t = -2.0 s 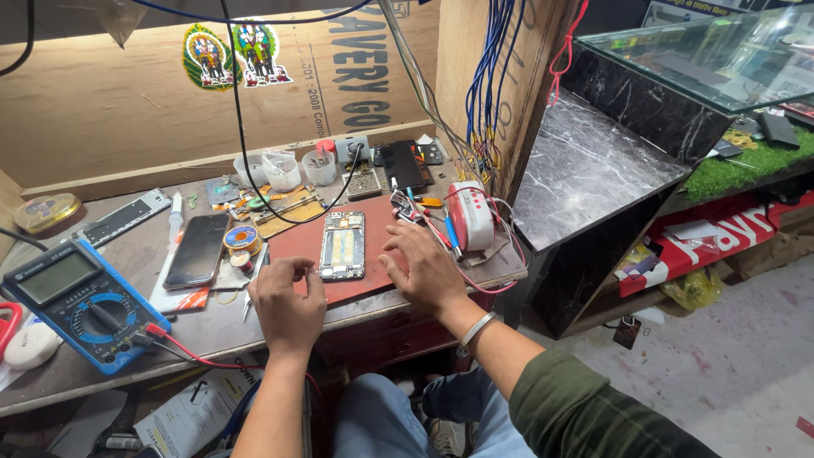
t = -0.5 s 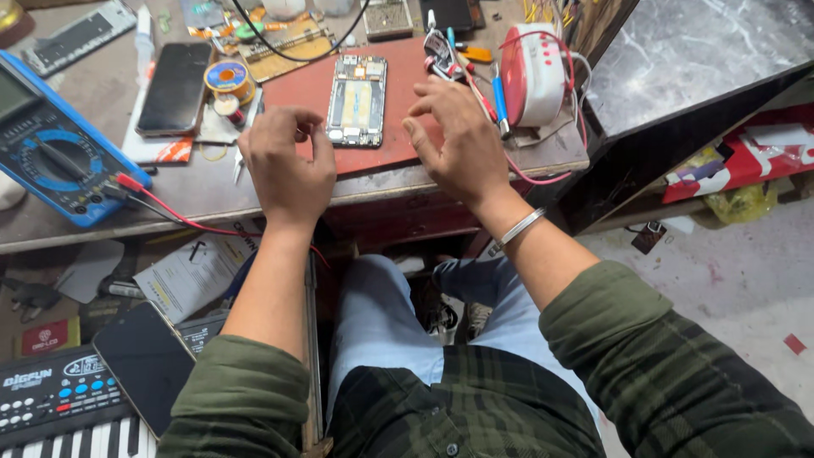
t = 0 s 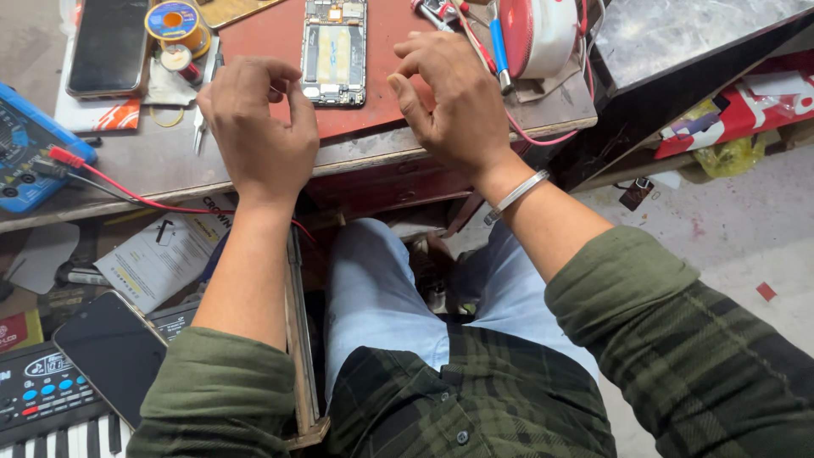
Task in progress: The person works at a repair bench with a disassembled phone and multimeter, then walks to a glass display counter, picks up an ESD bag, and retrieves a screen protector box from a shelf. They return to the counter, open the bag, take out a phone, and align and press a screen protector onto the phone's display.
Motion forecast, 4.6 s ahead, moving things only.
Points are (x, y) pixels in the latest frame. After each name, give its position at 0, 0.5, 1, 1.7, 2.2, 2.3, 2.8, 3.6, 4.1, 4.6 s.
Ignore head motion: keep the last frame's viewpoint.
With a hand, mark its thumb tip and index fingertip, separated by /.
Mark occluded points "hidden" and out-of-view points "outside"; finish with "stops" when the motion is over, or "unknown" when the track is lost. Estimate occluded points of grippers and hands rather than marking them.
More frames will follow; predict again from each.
right hand: (393, 78)/(407, 77) (396, 69)/(409, 63) (395, 63)/(408, 58) (393, 65)/(404, 59) (387, 62)/(400, 64) (383, 62)/(399, 67) (385, 57)/(399, 61) (381, 62)/(394, 68) (377, 68)/(392, 64) (384, 68)/(400, 59)

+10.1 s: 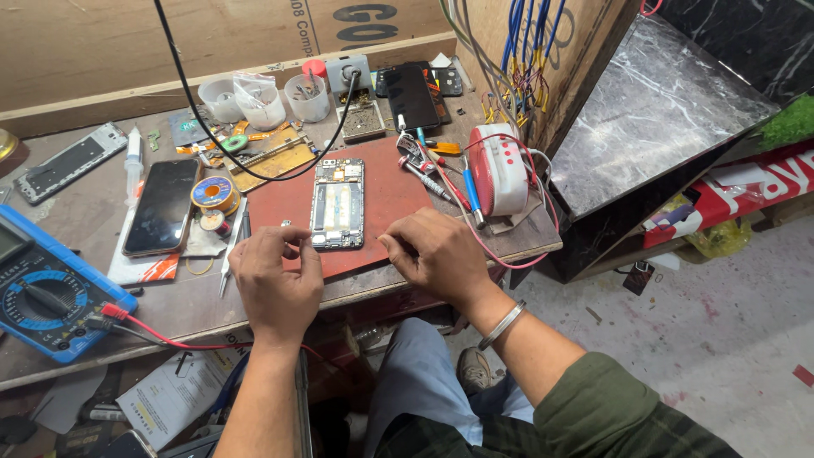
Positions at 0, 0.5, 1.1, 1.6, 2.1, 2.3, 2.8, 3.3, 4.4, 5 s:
left hand: (307, 244)/(305, 239) (308, 245)/(305, 240) (306, 245)/(304, 240) (307, 244)/(304, 241) (306, 245)/(302, 240) (307, 245)/(304, 240) (308, 244)/(305, 240) (309, 247)/(306, 242) outside outside
right hand: (382, 240)/(395, 239) (384, 242)/(396, 240) (382, 241)/(394, 240) (383, 241)/(395, 240) (381, 240)/(394, 240) (381, 240)/(394, 239) (383, 241)/(395, 240) (384, 240)/(396, 240) outside outside

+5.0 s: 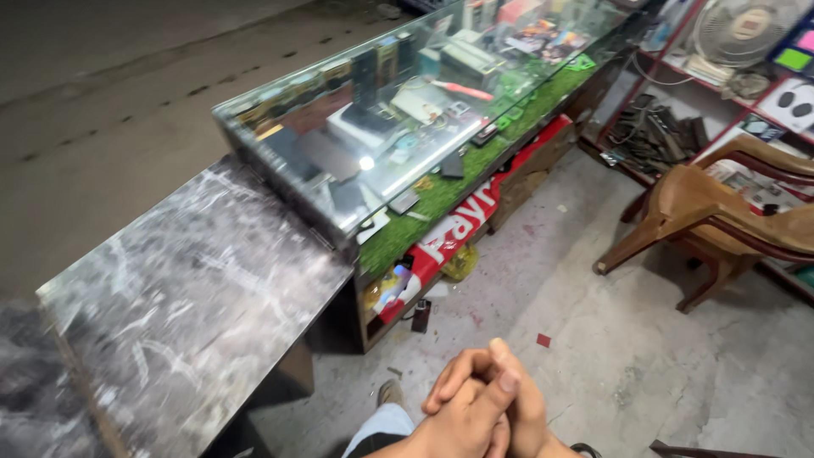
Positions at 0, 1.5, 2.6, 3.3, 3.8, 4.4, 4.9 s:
pink toothbrush: (463, 89) (486, 171) (383, 156) (380, 141) stops
black screen protector sheet with gold lettering: (293, 153) (387, 186) (301, 249) (274, 278) (171, 209) hidden hidden
left hand: (511, 384)/(492, 452) (395, 222)/(391, 199) (315, 274)/(307, 282) (264, 316)/(268, 311) (150, 233)/(155, 235) (268, 197)/(258, 194) (371, 180)/(365, 172)
right hand: (502, 343)/(453, 396) (501, 200)/(494, 201) (398, 206)/(395, 203) (442, 253)/(434, 251) (446, 255)/(440, 255) (446, 233)/(440, 236) (371, 216)/(374, 203)

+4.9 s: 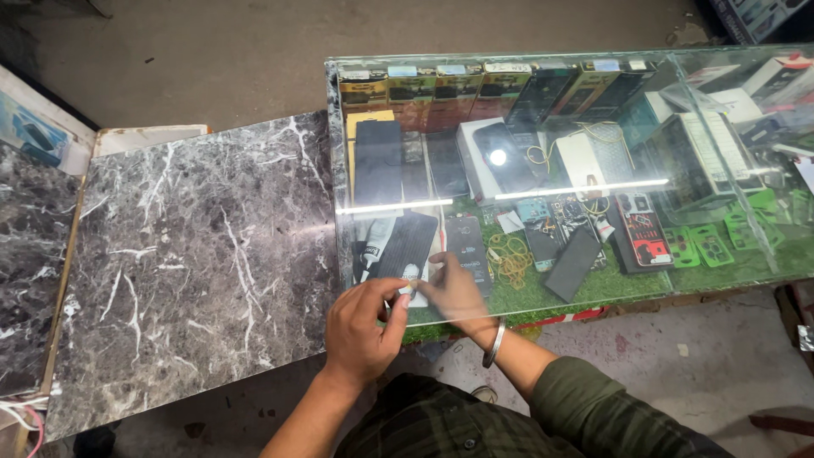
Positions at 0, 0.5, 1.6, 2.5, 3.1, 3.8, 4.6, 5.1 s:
dark phone panel with white and yellow sticker: (407, 251) (463, 243) (393, 242) (379, 249) stops
black smartphone with printed screen protector: (467, 248) (467, 248) (467, 248) (467, 248) (465, 256) (491, 239) (572, 376) (517, 231)
left hand: (405, 297)/(403, 285) (385, 291)/(381, 277) (389, 293)/(388, 285) (390, 293)/(389, 286) (393, 294)/(390, 288) (393, 298)/(393, 292) (419, 308)/(411, 274) (483, 268)/(472, 185)
right hand: (414, 284)/(434, 266) (469, 274)/(471, 262) (398, 283)/(402, 262) (391, 289)/(398, 240) (469, 289)/(493, 272) (490, 264)/(508, 254) (595, 394)/(582, 368) (524, 236)/(511, 223)

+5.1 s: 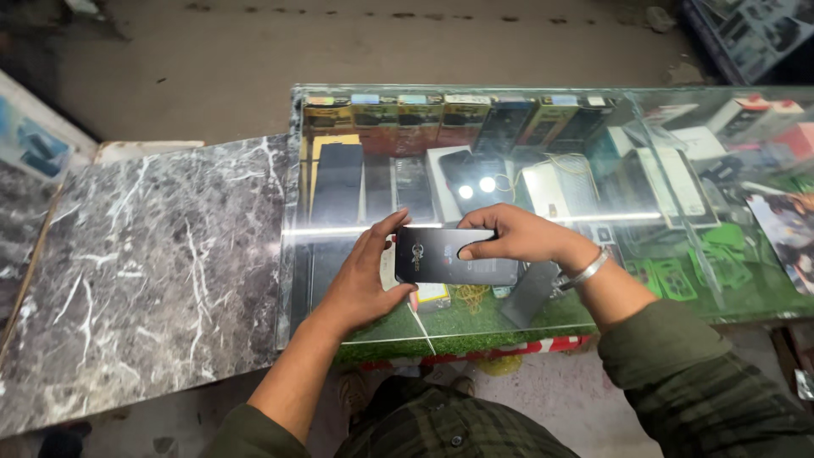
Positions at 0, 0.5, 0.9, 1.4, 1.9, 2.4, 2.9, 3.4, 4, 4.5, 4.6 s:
black smartphone with printed screen protector: (455, 256) (451, 245) (448, 246) (446, 237) (439, 233) (428, 239) (427, 245) hidden hidden hidden hidden
left hand: (419, 290)/(406, 209) (418, 285)/(404, 210) (399, 273)/(410, 232) (402, 268)/(388, 218) (383, 291)/(374, 236) (380, 306)/(384, 274) (379, 305)/(382, 285) outside outside outside outside
right hand: (464, 260)/(456, 247) (463, 252)/(457, 232) (470, 261)/(476, 258) (464, 251)/(462, 233) (452, 232)/(445, 212) (458, 237)/(467, 207) (557, 409)/(562, 386) outside outside outside outside

